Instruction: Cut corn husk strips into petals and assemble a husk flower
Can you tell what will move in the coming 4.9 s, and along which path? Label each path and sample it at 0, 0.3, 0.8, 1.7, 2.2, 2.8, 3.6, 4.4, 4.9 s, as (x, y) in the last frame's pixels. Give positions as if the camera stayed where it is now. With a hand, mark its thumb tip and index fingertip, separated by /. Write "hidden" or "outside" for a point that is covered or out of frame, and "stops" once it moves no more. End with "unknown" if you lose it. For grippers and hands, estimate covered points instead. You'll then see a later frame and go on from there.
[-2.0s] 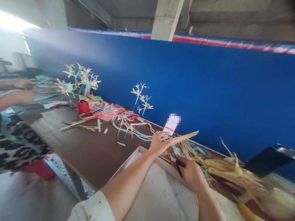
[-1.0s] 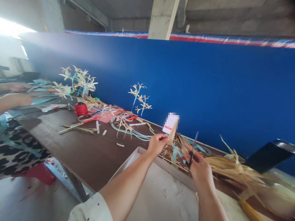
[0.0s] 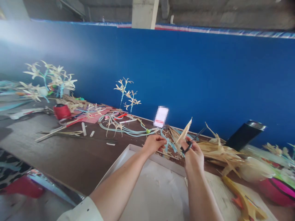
tan corn husk strip: (184, 133) (173, 134) (163, 136) (166, 139) (163, 139) (164, 138) (164, 139) (172, 138) (172, 143)
black-handled scissors: (192, 141) (183, 139) (173, 141) (180, 138) (194, 142) (185, 139) (189, 139) (181, 140) (184, 140)
left hand: (168, 141)/(166, 142) (165, 133)/(166, 135) (167, 136)/(164, 139) (171, 140)/(166, 142) (166, 136)/(164, 139) (166, 137)/(165, 140) (166, 137)/(165, 141) (168, 141)/(170, 140) (169, 144)/(170, 145)
right hand: (182, 139)/(186, 136) (172, 143)/(176, 137) (166, 145)/(169, 138) (171, 142)/(174, 135) (184, 143)/(189, 139) (175, 142)/(183, 132) (177, 142)/(181, 136) (170, 142)/(174, 136) (173, 142)/(179, 136)

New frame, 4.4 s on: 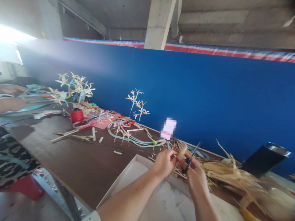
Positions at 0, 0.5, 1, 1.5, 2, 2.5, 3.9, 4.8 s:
tan corn husk strip: (182, 153) (181, 159) (181, 157) (184, 161) (186, 168) (175, 153) (171, 150) (180, 157)
black-handled scissors: (191, 158) (195, 158) (195, 158) (195, 157) (201, 159) (192, 158) (188, 158) (195, 152)
left hand: (178, 157)/(179, 156) (179, 160)/(179, 161) (184, 166)/(180, 167) (188, 170)/(182, 172) (188, 170)/(184, 173) (176, 153)/(174, 155) (172, 154)/(172, 156) (172, 163)/(172, 159)
right hand: (179, 158)/(183, 152) (183, 158)/(188, 152) (183, 157)/(187, 151) (184, 157)/(185, 153) (188, 157)/(190, 155) (182, 158)/(181, 153) (178, 158)/(182, 153) (186, 147)/(188, 145)

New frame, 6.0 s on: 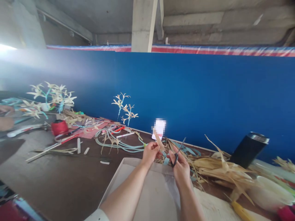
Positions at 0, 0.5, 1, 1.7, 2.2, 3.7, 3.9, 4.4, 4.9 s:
tan corn husk strip: (159, 141) (164, 146) (164, 145) (162, 142) stops
left hand: (161, 146)/(160, 146) (164, 149)/(163, 151) (164, 146)/(163, 147) (165, 149)/(164, 153) stops

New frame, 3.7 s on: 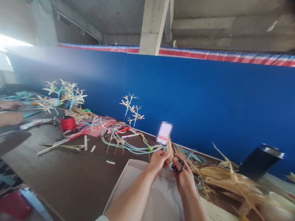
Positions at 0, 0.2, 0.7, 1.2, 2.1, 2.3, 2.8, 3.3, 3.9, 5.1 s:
tan corn husk strip: (169, 149) (169, 149) (168, 149) (170, 148) (157, 138) (156, 138) (158, 139) (159, 139) (160, 139) (163, 141)
black-handled scissors: (184, 161) (184, 161) (184, 160) (185, 160) (169, 159) (168, 162) stops
left hand: (170, 152)/(169, 158) (172, 154)/(170, 157) (172, 154)/(170, 158) (173, 153)/(171, 157) (162, 143)/(159, 148) (161, 141)/(159, 147) (163, 143)/(161, 148) (164, 143)/(162, 148) (163, 142)/(161, 150) (164, 146)/(163, 152)
right hand: (175, 159)/(177, 153) (175, 158)/(177, 153) (174, 159)/(177, 153) (176, 159)/(178, 154) (165, 160)/(163, 157) (163, 163)/(161, 160) (161, 163)/(161, 161) (162, 162)/(161, 160) (163, 165)/(162, 160) (163, 166)/(163, 159)

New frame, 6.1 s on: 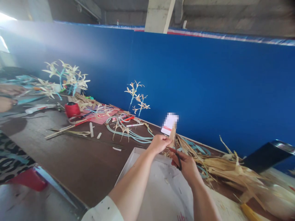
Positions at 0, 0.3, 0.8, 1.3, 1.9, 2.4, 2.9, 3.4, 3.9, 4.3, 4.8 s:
tan corn husk strip: (173, 134) (173, 134) (173, 134) (173, 133) (174, 132) (175, 133) (176, 133) (172, 128) stops
left hand: (172, 139)/(171, 144) (173, 139)/(171, 143) (172, 137)/(170, 141) (169, 135)/(168, 138) (169, 134)/(167, 137) (168, 135)/(168, 137) (170, 139)/(170, 141) (169, 135)/(168, 136) stops

